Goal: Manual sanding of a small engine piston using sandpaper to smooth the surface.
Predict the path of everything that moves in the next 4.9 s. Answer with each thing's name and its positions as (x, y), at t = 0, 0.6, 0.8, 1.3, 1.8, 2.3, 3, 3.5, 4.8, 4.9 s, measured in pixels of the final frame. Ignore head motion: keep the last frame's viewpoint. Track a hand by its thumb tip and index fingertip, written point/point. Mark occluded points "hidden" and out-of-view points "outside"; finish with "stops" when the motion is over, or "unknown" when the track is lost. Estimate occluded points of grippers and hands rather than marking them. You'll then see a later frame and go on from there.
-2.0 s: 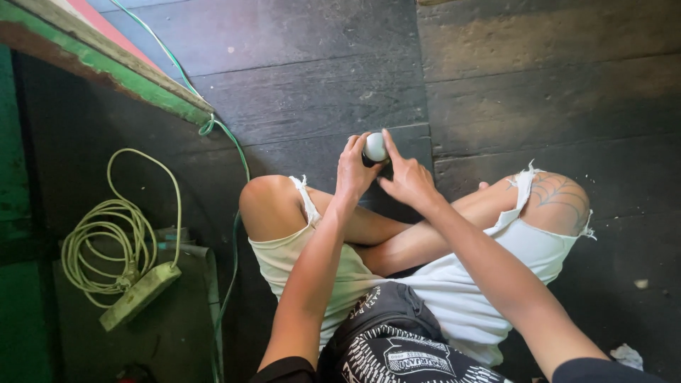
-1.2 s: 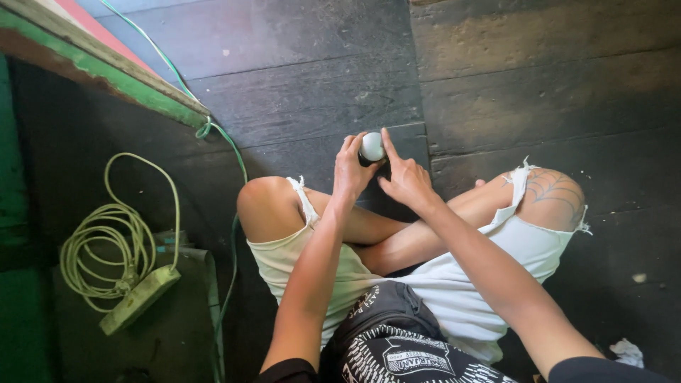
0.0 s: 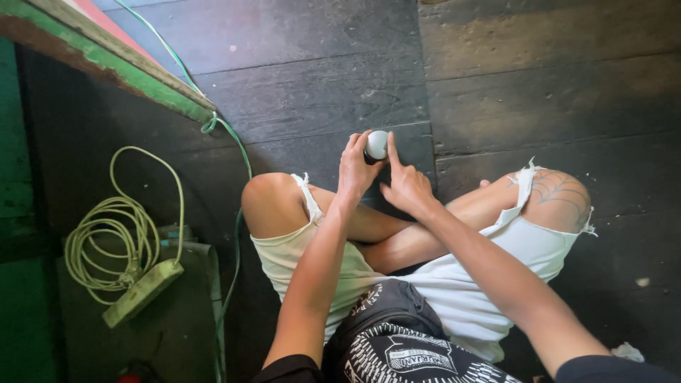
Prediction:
left hand: (385, 165)/(373, 132) (385, 167)/(372, 133) (385, 166)/(371, 135) (382, 167)/(371, 136) (382, 167)/(371, 134) (380, 170)/(370, 136) (384, 165)/(385, 148) (382, 164)/(383, 148) (377, 167)/(368, 126) (381, 166)/(374, 130)

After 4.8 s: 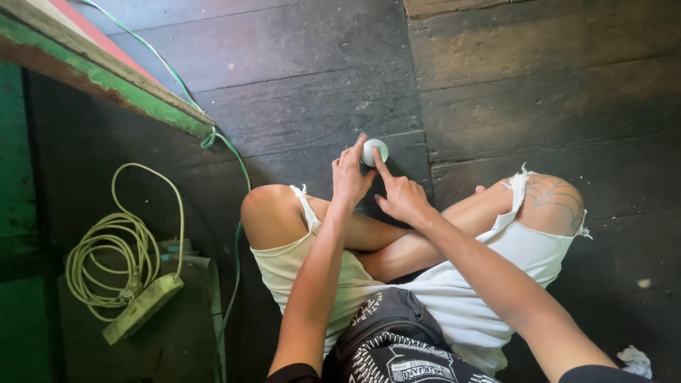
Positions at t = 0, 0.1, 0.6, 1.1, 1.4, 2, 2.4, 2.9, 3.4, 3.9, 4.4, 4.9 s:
right hand: (378, 200)/(376, 153) (377, 193)/(376, 147) (377, 198)/(383, 148) (380, 191)/(386, 143) (378, 197)/(380, 149) (380, 197)/(382, 149) (380, 198)/(380, 151) (377, 202)/(377, 155) (381, 189)/(385, 142) (381, 195)/(381, 151) (382, 204)/(380, 157) (384, 194)/(385, 148)

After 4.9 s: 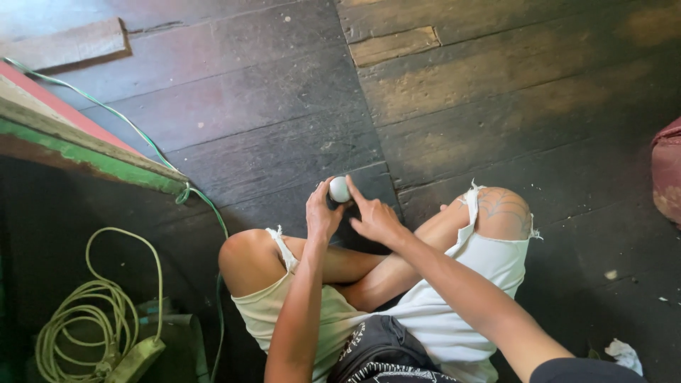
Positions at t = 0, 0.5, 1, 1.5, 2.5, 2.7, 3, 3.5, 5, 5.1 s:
left hand: (348, 207)/(333, 178) (353, 206)/(335, 178) (347, 207)/(335, 177) (350, 207)/(336, 177) (350, 197)/(348, 185) (351, 196)/(348, 187) (352, 197)/(348, 187) (348, 205)/(329, 173) stops

